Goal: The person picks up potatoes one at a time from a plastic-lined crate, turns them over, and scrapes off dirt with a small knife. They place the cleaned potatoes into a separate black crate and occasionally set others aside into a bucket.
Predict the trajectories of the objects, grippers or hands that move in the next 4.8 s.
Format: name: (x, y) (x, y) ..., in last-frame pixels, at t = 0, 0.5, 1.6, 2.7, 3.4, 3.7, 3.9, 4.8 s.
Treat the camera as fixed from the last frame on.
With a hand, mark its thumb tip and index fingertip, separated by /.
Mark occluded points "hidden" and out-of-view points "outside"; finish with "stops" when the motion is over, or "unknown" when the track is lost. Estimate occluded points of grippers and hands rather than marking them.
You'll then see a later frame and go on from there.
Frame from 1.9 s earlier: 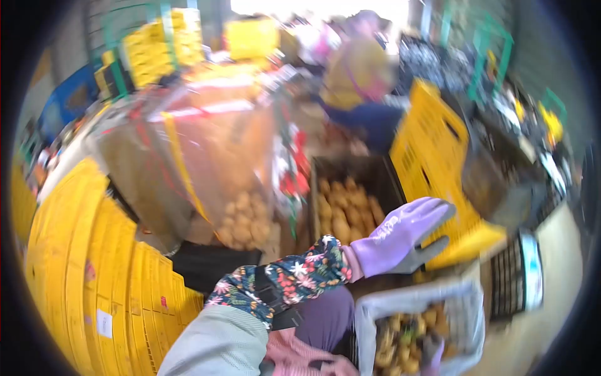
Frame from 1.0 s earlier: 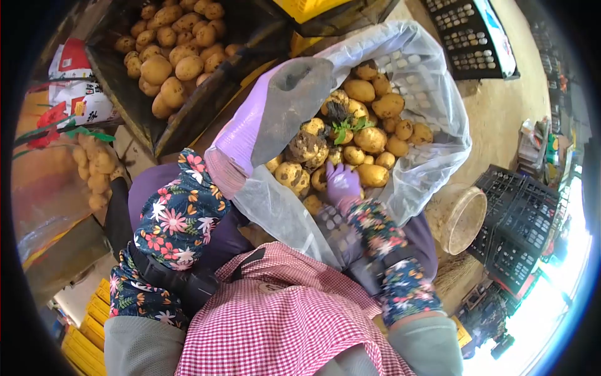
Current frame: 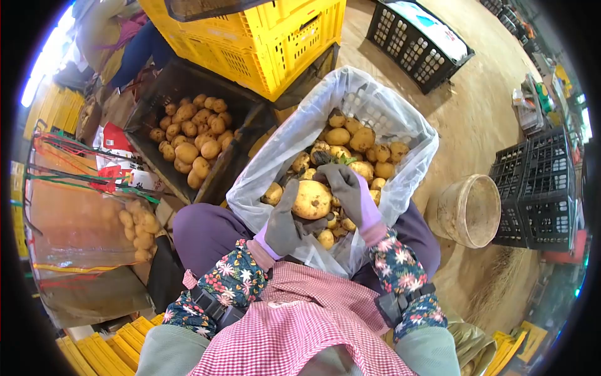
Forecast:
yellow potato with small dirt specks: (311, 199) (310, 193) (311, 198) (315, 200) (200, 140) (200, 150) hidden hidden
large oval potato with mud patches: (302, 189) (302, 189) (302, 189) (302, 189) (302, 189) (294, 185) (300, 179) (314, 198)
left hand: (292, 184)/(318, 187) (319, 212)/(305, 162) (317, 214)/(308, 182) (321, 227)/(320, 176) (192, 124)/(197, 123) (183, 135)/(190, 135) (232, 150)/(243, 141) (293, 173)/(297, 180)
right hand: (325, 178)/(321, 173) (330, 177)/(318, 163) (308, 204)/(315, 182) (328, 181)/(324, 178) (319, 192)/(329, 184) (289, 192)/(312, 176) (306, 188)/(310, 161) (306, 189)/(308, 176)

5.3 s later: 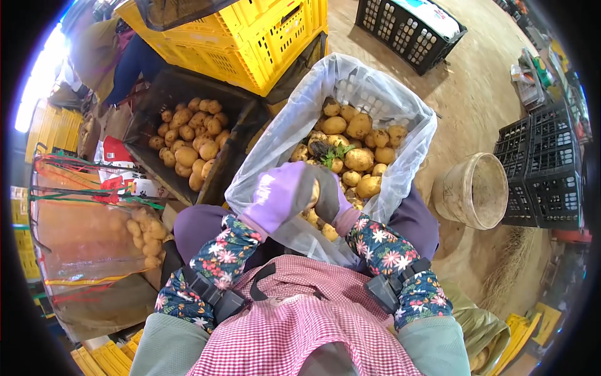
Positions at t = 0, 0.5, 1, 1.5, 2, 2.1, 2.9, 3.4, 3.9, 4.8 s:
large oval potato with mud patches: (311, 193) (262, 189) (310, 189) (300, 183) (288, 172) (290, 167) (296, 199) (289, 191) (296, 172) (299, 198)
left hand: (299, 169)/(298, 172) (234, 166)/(268, 168) (281, 177)/(311, 168) (287, 187)/(306, 176) (259, 152)/(299, 156) (258, 147)/(300, 150) (312, 216)/(302, 173) (284, 184)/(297, 169) (283, 171)/(287, 151) (283, 183)/(297, 177)
right hand: (297, 186)/(293, 173) (549, 149)/(546, 147) (335, 191)/(347, 159) (289, 191)/(299, 167) (372, 135)/(358, 142) (442, 122)/(429, 124) (304, 178)/(302, 172) (304, 186)/(298, 169) (303, 184)/(297, 161) (314, 183)/(305, 186)

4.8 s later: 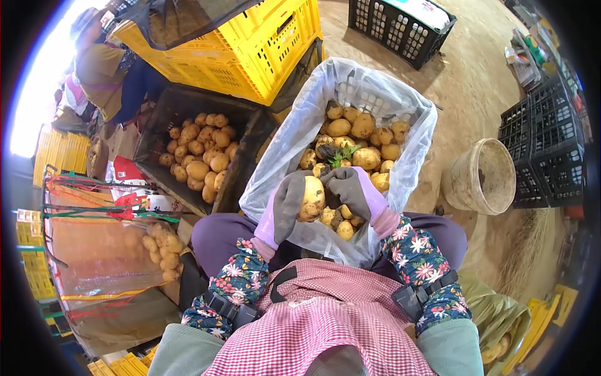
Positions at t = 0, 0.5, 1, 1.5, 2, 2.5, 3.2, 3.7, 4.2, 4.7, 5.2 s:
large oval potato with mud patches: (311, 197) (303, 189) (302, 192) (315, 194) (312, 188) (312, 185) (322, 180) (328, 182) (322, 180) (324, 187) (317, 183)
left hand: (295, 184)/(307, 178) (283, 171)/(306, 174) (278, 172)/(307, 178) (314, 199)/(308, 171) (319, 209)/(304, 166) (325, 205)/(303, 163) (331, 188)/(314, 159) (316, 183)/(320, 166) (337, 206)/(316, 155) (337, 212)/(316, 163) (331, 206)/(311, 161)
right hand: (324, 182)/(316, 186) (315, 194)/(309, 177) (316, 192)/(316, 184) (327, 178)/(322, 180) (312, 186)/(315, 162) (323, 182)/(313, 170) (331, 169)/(318, 162) (335, 165)/(320, 157) (324, 167)/(318, 157) (328, 167)/(327, 171) (322, 178)/(317, 168)

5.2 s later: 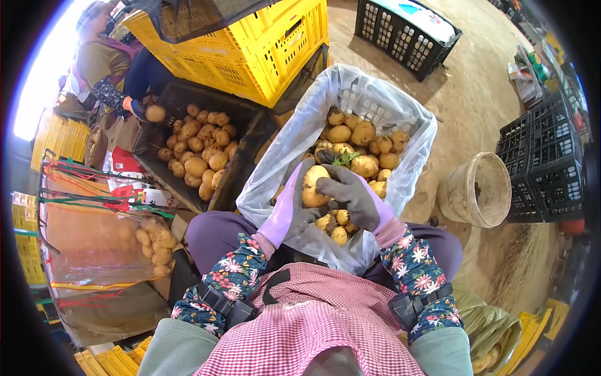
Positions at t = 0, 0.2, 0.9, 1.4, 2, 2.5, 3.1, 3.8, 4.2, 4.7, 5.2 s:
large oval potato with mud patches: (316, 186) (318, 189) (319, 191) (339, 200) (359, 179) (326, 196) (307, 201) (313, 208) (316, 208) (316, 207) (314, 212)
small red-handled knife: hidden hidden hidden (438, 242) (428, 244) (509, 209) (311, 182) (314, 203) (318, 211) (325, 192) (324, 199)
left hand: (328, 210)/(311, 165) (325, 209)/(312, 165) (328, 213)/(313, 167) (311, 171)/(328, 177) (332, 162)/(354, 172) (335, 215)/(327, 174) (319, 227)/(310, 180) (324, 234)/(316, 185) (326, 237)/(318, 189) (332, 229)/(309, 180) (331, 234)/(312, 185)
right hand: (322, 182)/(317, 172) (321, 185)/(323, 172) (322, 191)/(324, 176) (443, 263)/(439, 264) (414, 251)/(418, 250) (494, 215)/(488, 207) (309, 215)/(334, 189) (314, 225)/(343, 207) (321, 227)/(345, 213) (321, 225)/(354, 205) (337, 227)/(347, 207)

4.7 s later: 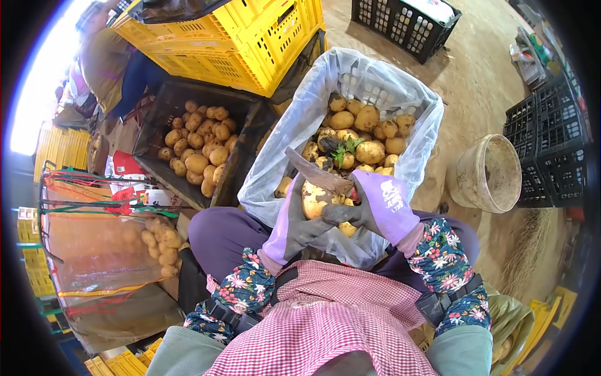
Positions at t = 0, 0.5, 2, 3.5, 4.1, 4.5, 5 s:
large oval potato with mud patches: (319, 198) (317, 203) (277, 158) (206, 191) stops
mud-streaked golden potato: hidden hidden hidden (322, 171) (311, 183) (330, 189) (331, 189)
left hand: (337, 221)/(311, 169) (337, 226)/(314, 174) (290, 186)/(281, 132) (281, 137)/(290, 132) (289, 164)/(318, 156) (338, 186)/(323, 158) (331, 204)/(317, 161)
right hand: (326, 217)/(360, 194) (343, 218)/(353, 196) (414, 140)/(397, 147) (325, 163)/(313, 163) (322, 167)/(329, 141) (342, 151)/(339, 162) (326, 158)/(329, 164)

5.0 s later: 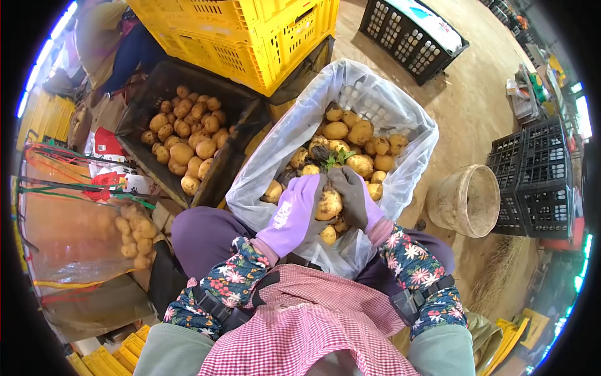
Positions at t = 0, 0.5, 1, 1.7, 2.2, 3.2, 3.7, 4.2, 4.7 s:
mud-streaked golden potato: (327, 203) (309, 191) (318, 195) (314, 193) (315, 191) (236, 133) (231, 118) stops
round mud-spotted potato: hidden hidden hidden hidden hidden (302, 205) (302, 205) (296, 211) (277, 171)
left hand: (323, 216)/(316, 173) (321, 205)/(309, 169) (328, 216)/(318, 175) (317, 212)/(311, 171) (314, 216)/(309, 167) (238, 138)/(236, 129) (260, 131)/(263, 118) (274, 124)/(276, 118) (292, 154)/(319, 159)
right hand: (327, 172)/(326, 177) (321, 181)/(320, 173) (335, 165)/(329, 175) (323, 191)/(328, 176) (317, 197)/(316, 172) (344, 160)/(336, 165) (503, 174)/(511, 163) (297, 218)/(313, 204) (311, 191)/(317, 154)

